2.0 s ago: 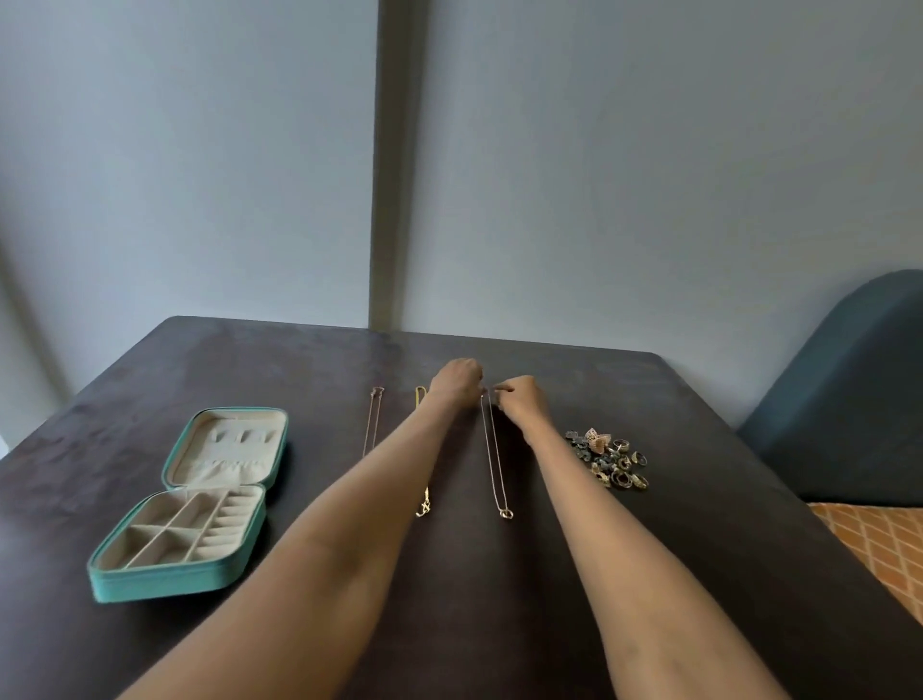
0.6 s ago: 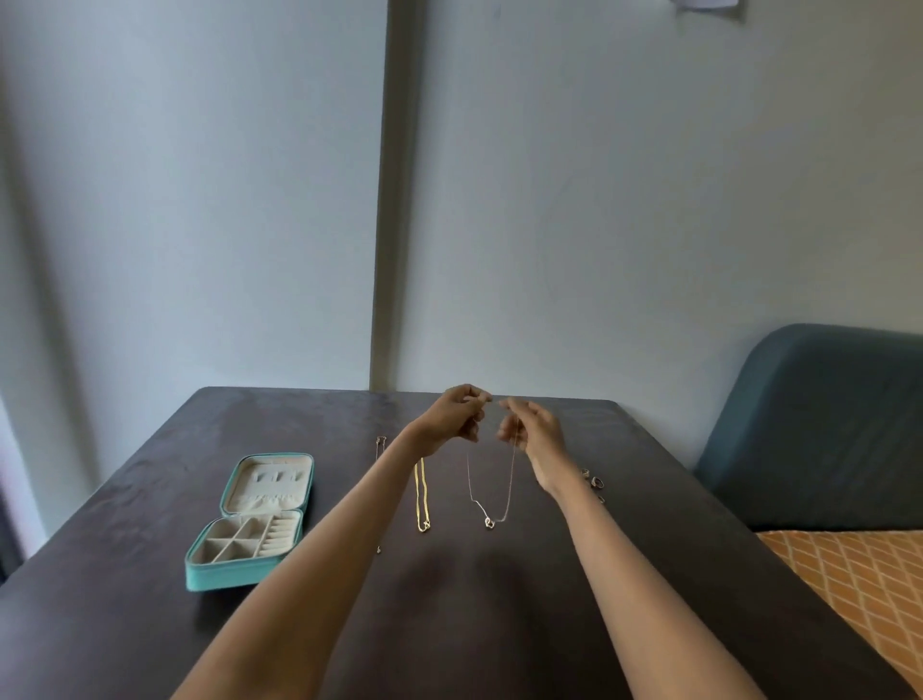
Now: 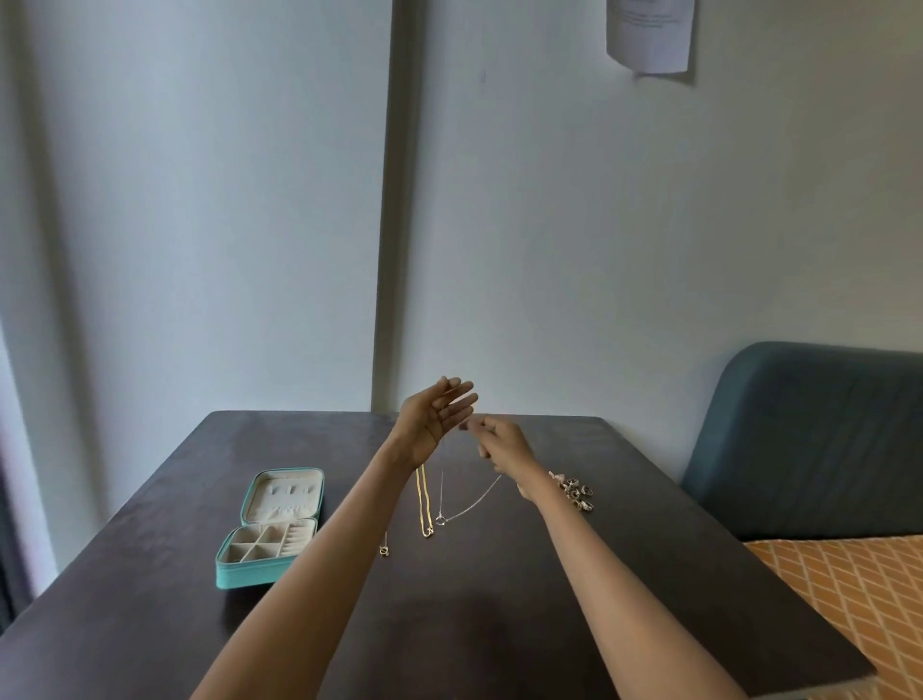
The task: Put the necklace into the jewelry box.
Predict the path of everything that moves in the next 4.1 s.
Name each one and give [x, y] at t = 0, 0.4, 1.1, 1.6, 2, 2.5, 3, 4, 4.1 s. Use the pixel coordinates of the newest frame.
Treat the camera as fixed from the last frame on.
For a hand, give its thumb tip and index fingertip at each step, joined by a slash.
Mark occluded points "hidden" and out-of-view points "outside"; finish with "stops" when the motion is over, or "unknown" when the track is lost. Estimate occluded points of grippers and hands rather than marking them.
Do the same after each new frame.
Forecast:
thin rose-gold pendant necklace: [461, 483] [487, 469] [452, 431] [464, 460] [467, 463] [454, 457] [444, 450] [457, 445] [460, 443]
left hand: [448, 381]/[461, 386] [463, 411]/[473, 430] [440, 393]/[451, 399] [464, 441]/[467, 462] [469, 437]/[467, 468] [441, 430]/[465, 441] [413, 423]/[455, 431] [450, 451]/[459, 443] [454, 453]/[465, 441]
right hand: [473, 421]/[461, 430] [461, 413]/[471, 436] [460, 439]/[458, 455] [461, 432]/[464, 458] [472, 429]/[476, 459] [466, 461]/[471, 457] [473, 456]/[470, 449] [474, 441]/[470, 449] [473, 436]/[468, 443]

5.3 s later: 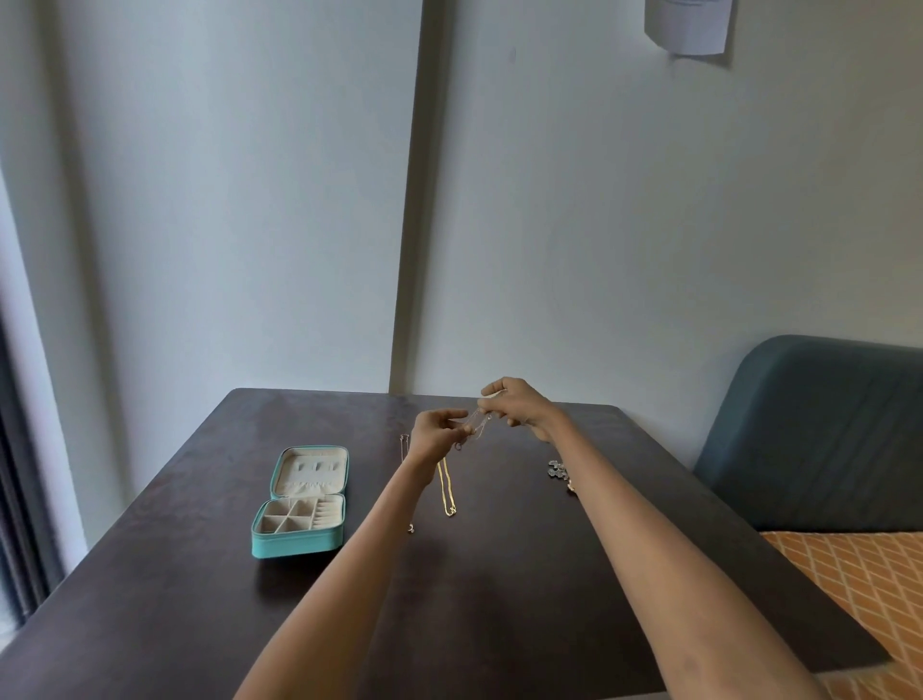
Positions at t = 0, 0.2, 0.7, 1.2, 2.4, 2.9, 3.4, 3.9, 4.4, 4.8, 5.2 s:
teal jewelry box: [304, 501] [304, 501] [304, 501] [304, 501] [318, 508] [325, 517] [330, 520] stops
thin rose-gold pendant necklace: [482, 416] [471, 419] [444, 418] [409, 426] [335, 460] [323, 472] [307, 486] stops
left hand: [467, 436]/[462, 421] [464, 434]/[459, 420] [434, 413]/[433, 392] [412, 419]/[413, 412] [293, 460]/[289, 465] [281, 461]/[281, 459] [282, 466]/[282, 459] [283, 469]/[287, 459] stops
right hand: [481, 404]/[482, 398] [479, 403]/[479, 391] [445, 403]/[447, 392] [409, 410]/[410, 400] [326, 436]/[324, 439] [315, 446]/[315, 447] [295, 462]/[296, 466] [297, 455]/[297, 465] [304, 484]/[298, 474] [314, 490]/[304, 479] [308, 477]/[304, 473]

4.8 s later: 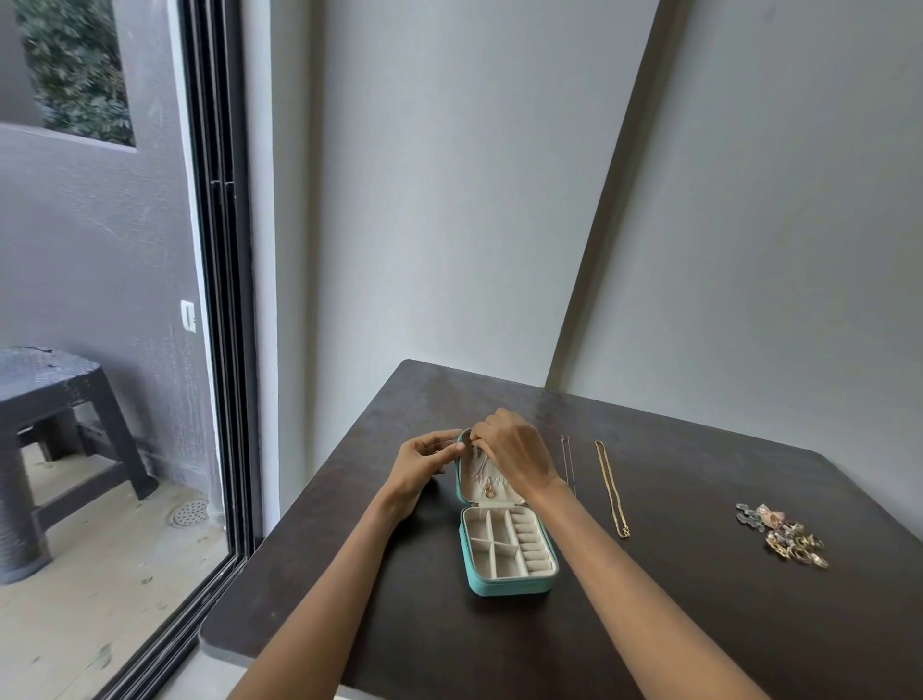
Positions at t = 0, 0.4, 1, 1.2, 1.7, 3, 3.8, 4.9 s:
right hand: [485, 473]/[481, 461] [482, 459]/[481, 455] [512, 489]/[485, 469] [509, 493]/[481, 477] [508, 495]/[477, 475] [504, 498]/[479, 499] [511, 500]/[482, 495] [544, 496]/[528, 479]

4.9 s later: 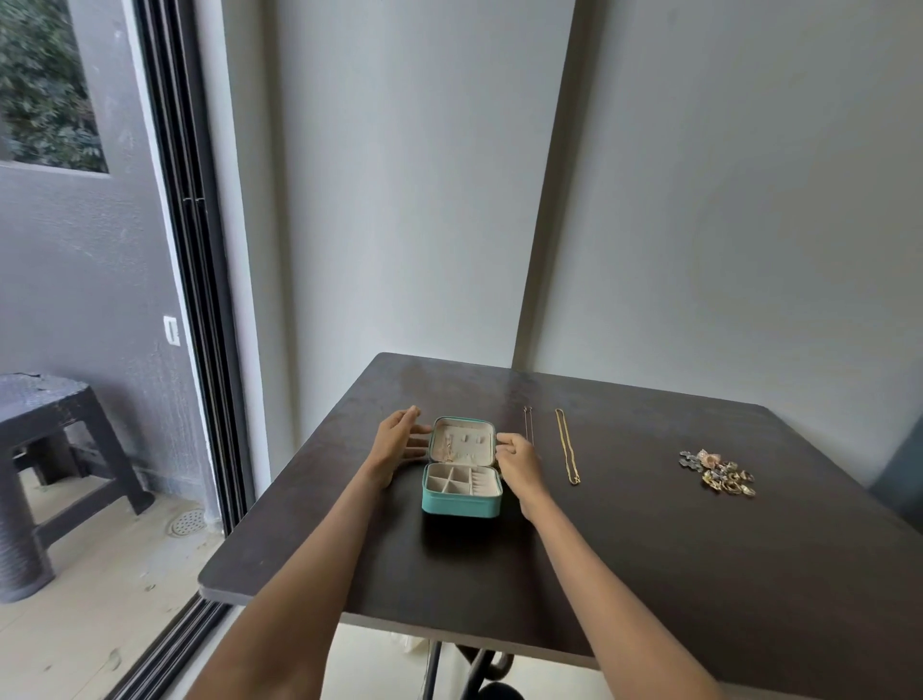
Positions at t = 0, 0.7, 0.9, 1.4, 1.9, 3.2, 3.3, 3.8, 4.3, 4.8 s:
thick yellow-gold chain necklace: [567, 446] [567, 446] [567, 446] [571, 439] [594, 433] [558, 417] [551, 415] [578, 429] [574, 432] [585, 415]
left hand: [417, 410]/[425, 419] [537, 401]/[544, 398] [546, 393]/[557, 390] [565, 382]/[572, 387] [585, 367]/[579, 389] [552, 372]/[563, 379] [553, 388]/[563, 399] [572, 413]/[570, 435] [585, 407]/[586, 417] [590, 414]/[584, 402]
right hand: [502, 455]/[488, 442] [585, 429]/[576, 438] [570, 412]/[570, 421] [568, 387]/[566, 402] [608, 388]/[604, 397] [561, 428]/[563, 433] [556, 434]/[554, 431] [583, 433]/[588, 420] [580, 424]/[570, 430] [594, 417]/[583, 418]

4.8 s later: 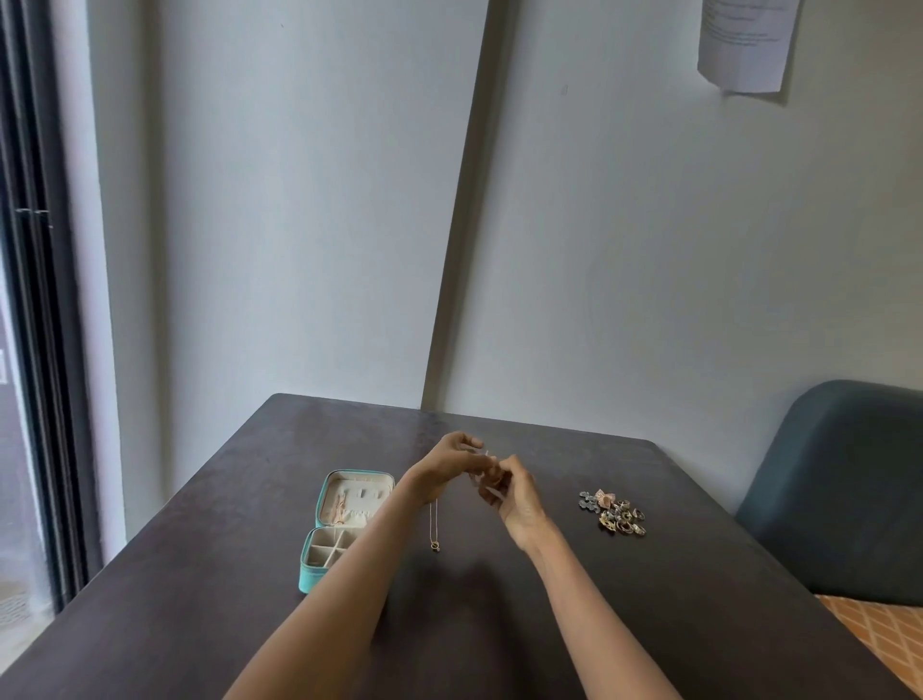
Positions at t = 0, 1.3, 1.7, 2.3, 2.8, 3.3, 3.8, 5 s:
thick yellow-gold chain necklace: [485, 468] [467, 443] [459, 441] [407, 440] [359, 495] [354, 505] [360, 496] [354, 496]
left hand: [492, 463]/[485, 451] [467, 438]/[467, 430] [453, 454]/[446, 436] [365, 437]/[356, 429] [334, 492]/[316, 478] [332, 486]/[323, 476] [334, 487]/[324, 467] [330, 487]/[314, 459]
right hand: [496, 465]/[485, 468] [468, 422]/[470, 434] [460, 433]/[459, 434] [406, 427]/[408, 433] [360, 478]/[362, 478] [369, 485]/[365, 493] [366, 463]/[363, 467] [380, 493]/[358, 465]

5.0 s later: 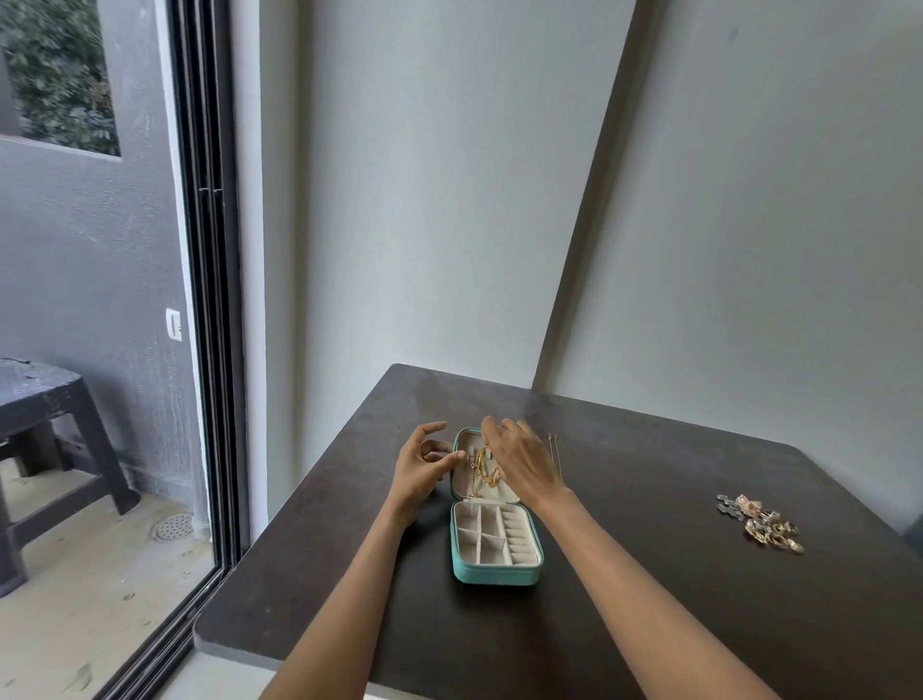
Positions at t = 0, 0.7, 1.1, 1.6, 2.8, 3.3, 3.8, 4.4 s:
thin necklace with ring pendant: [555, 460] [555, 460] [555, 460] [555, 460] [555, 460] [555, 460] [582, 464] [666, 474]
left hand: [464, 458]/[448, 429] [463, 455]/[446, 425] [463, 455]/[446, 424] [461, 454]/[444, 423] [455, 393]/[467, 404] [543, 408]/[551, 406] [549, 406]/[556, 403] [600, 401]/[587, 422]
right hand: [510, 470]/[493, 440] [503, 451]/[487, 447] [505, 488]/[489, 477] [506, 509]/[486, 494] [567, 460]/[554, 447] [562, 439]/[564, 452] [558, 418]/[557, 432] [627, 425]/[652, 433]

